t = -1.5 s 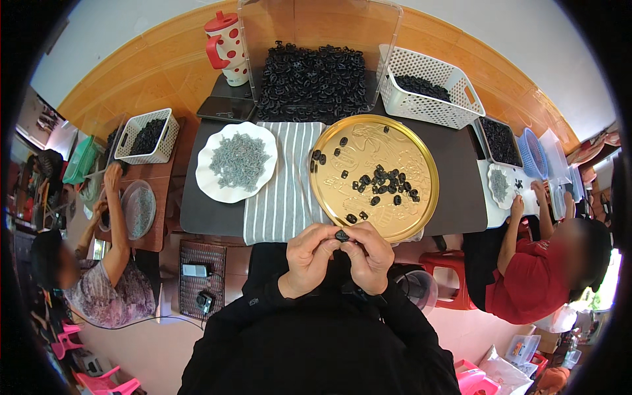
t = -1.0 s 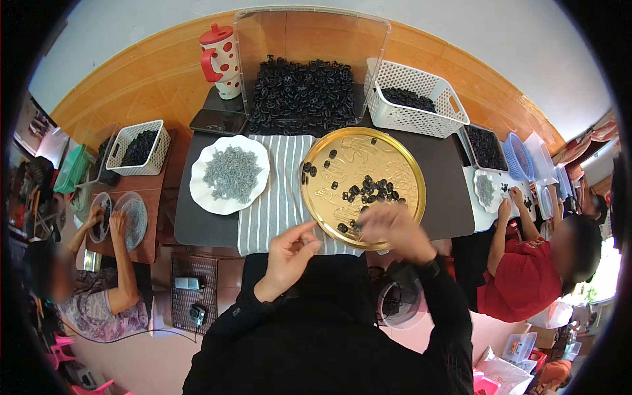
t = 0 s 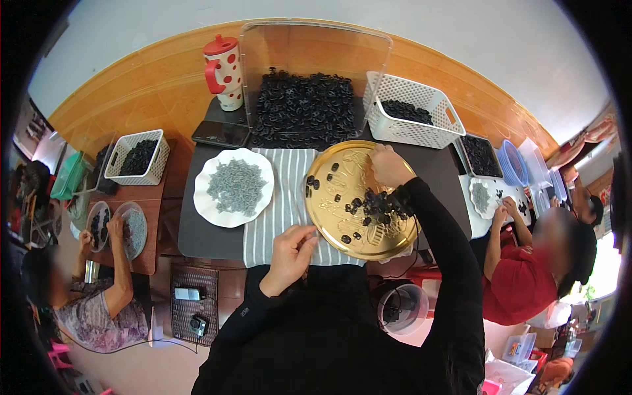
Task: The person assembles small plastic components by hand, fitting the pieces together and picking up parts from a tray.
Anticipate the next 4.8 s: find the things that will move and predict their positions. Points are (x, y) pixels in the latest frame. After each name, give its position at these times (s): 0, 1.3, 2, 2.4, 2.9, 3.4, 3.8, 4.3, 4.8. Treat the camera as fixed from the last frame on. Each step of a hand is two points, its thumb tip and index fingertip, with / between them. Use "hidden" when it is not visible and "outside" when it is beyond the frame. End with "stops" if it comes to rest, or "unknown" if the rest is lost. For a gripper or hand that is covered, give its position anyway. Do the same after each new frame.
small black plastic clip frame: hidden hidden hidden hidden hidden hidden (360, 221) (341, 250) (342, 252)
left hand: (314, 239)/(314, 229) (316, 239)/(317, 229) (329, 254)/(333, 246) (331, 251)/(333, 249) (325, 244)/(327, 243) (324, 244)/(326, 242) (322, 241)/(324, 240) (331, 244)/(338, 245) (336, 249)/(340, 249)
right hand: (373, 168)/(372, 163) (335, 163)/(334, 161) (335, 253)/(336, 244) (363, 233)/(362, 233) (370, 217)/(368, 212) (367, 218)/(368, 212) (363, 226)/(365, 221) (345, 251)/(348, 242) (343, 256)/(348, 243)

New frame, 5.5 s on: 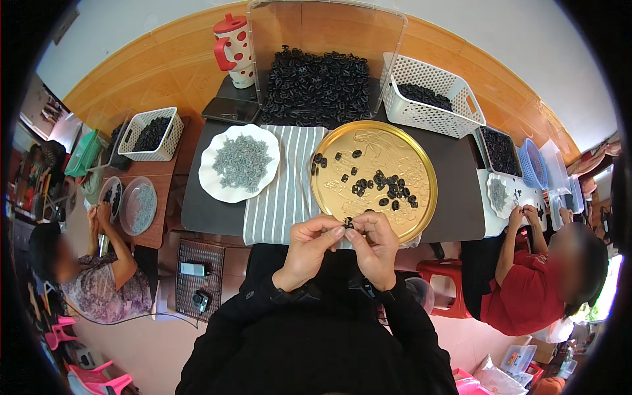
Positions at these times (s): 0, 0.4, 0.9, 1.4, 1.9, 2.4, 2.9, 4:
small black plastic clip frame: (348, 224) (345, 236) (343, 236) (342, 236) (341, 233) (338, 235) (344, 239) (342, 238)
black oval plastic cap: (383, 201) (383, 201) (383, 201) (383, 201) (383, 201) (386, 208) (348, 230) (350, 228)
left hand: (340, 231)/(345, 227) (337, 236)/(340, 237) (339, 238)/(338, 242) (339, 239)/(338, 242) (334, 231)/(338, 229) (331, 231)/(334, 221) (338, 235)/(344, 221) (337, 236)/(344, 220)
right hand: (349, 232)/(356, 221) (350, 230)/(350, 227) (348, 235)/(348, 237) (347, 235)/(349, 234) (401, 204)/(399, 198) (390, 209)/(388, 203) (354, 232)/(346, 223) (356, 228)/(351, 218)

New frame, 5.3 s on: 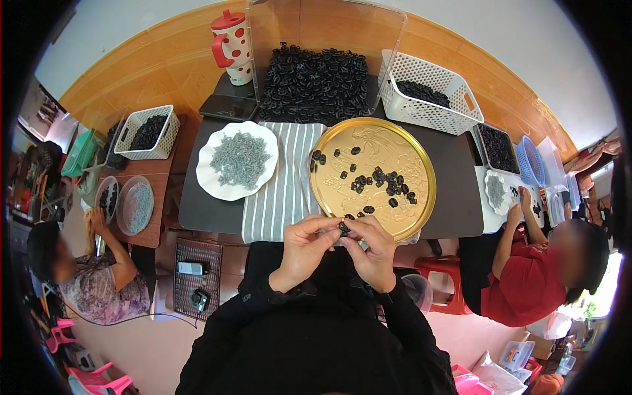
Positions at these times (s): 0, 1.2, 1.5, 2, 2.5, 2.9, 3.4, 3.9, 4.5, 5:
left hand: (337, 233)/(341, 221) (339, 239)/(343, 227) (337, 242)/(341, 230) (337, 244)/(340, 235) (325, 235)/(330, 223) (323, 233)/(328, 224) (334, 232)/(338, 221) (334, 238)/(339, 223) (335, 232)/(337, 223) (333, 231)/(336, 223)
right hand: (345, 239)/(347, 221) (347, 243)/(349, 224) (347, 243)/(349, 229) (347, 244)/(347, 235) (442, 109)/(440, 102) (386, 206)/(383, 198) (369, 217)/(363, 211) (350, 238)/(346, 229) (361, 243)/(364, 236) (364, 245)/(369, 237)

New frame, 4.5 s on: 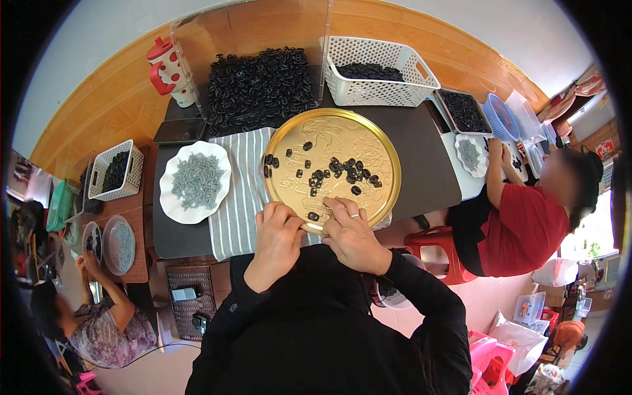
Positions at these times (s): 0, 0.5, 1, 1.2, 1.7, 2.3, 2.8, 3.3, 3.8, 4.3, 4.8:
small black plastic clip frame: hidden (333, 206) (316, 218) (316, 214) (315, 213) (316, 210) (312, 216) (313, 216) hidden hidden hidden
left hand: (302, 233)/(302, 224) (300, 232)/(301, 224) (313, 230)/(314, 215) (316, 220)/(319, 214) (312, 209)/(317, 210) (313, 210)/(317, 206) (310, 209)/(304, 210) (312, 216)/(316, 213) (295, 214)/(301, 216) stops
right hand: (331, 238)/(333, 230) (335, 239)/(338, 230) (329, 217)/(333, 213) (320, 215)/(320, 211) (323, 212)/(320, 208) (323, 208)/(325, 200) (326, 209)/(327, 199) (321, 217)/(324, 213) (363, 198)/(361, 195) (344, 227)/(348, 224) (340, 193)/(333, 189)

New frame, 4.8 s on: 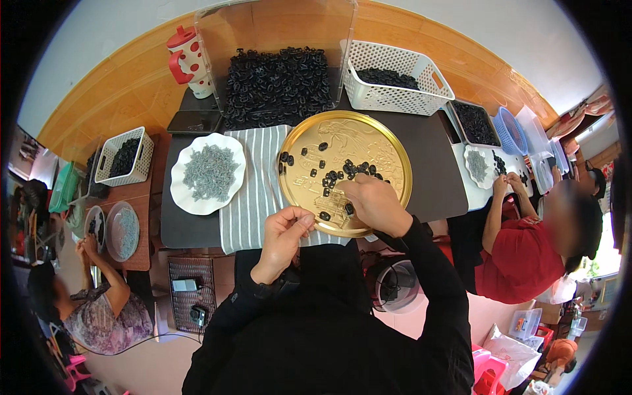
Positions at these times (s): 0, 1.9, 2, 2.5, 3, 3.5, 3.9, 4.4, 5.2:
left hand: (310, 216)/(315, 218) (312, 213)/(319, 214) (313, 213)/(319, 214) (319, 220)/(322, 218) (319, 218)/(324, 212) (319, 224)/(320, 226) (317, 227)/(318, 228) (316, 220)/(320, 216) (306, 225)/(307, 211)
right hand: (352, 194)/(345, 191) (326, 222)/(328, 221) (326, 222)/(328, 221) (328, 223)/(332, 222) (330, 227)/(331, 219) (329, 220)/(329, 219) (326, 225)/(328, 225) (329, 222)/(328, 226) (330, 220)/(332, 213)

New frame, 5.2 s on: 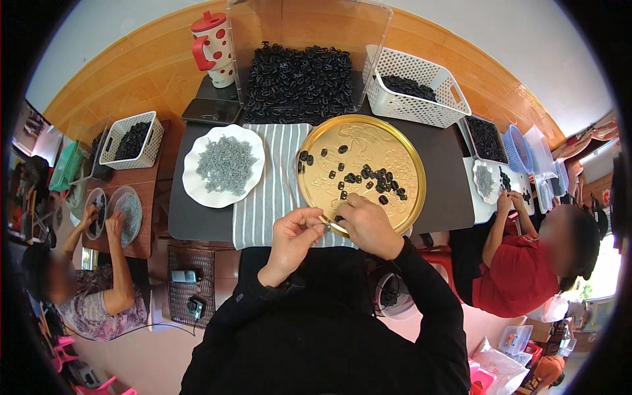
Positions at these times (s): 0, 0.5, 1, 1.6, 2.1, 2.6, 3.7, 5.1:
small black plastic clip frame: (327, 223) (327, 225) (327, 226) (335, 232) (334, 230) (335, 227) (336, 232) hidden
black oval plastic cap: (339, 218) (352, 218) (344, 223) (336, 220) (335, 223) (336, 224) (338, 230) hidden
left hand: (321, 226)/(322, 212) (321, 225)/(323, 213) (321, 227)/(324, 213) (330, 233)/(334, 213) (328, 231)/(333, 215) (327, 230)/(332, 217) (330, 235)/(335, 223) (319, 233)/(322, 213)
right hand: (343, 223)/(346, 216) (363, 218)/(364, 218) (349, 222)/(353, 220) (344, 217)/(342, 218) (342, 220)/(340, 219) (337, 233)/(338, 221) (339, 238)/(343, 225) (415, 141)/(411, 133)

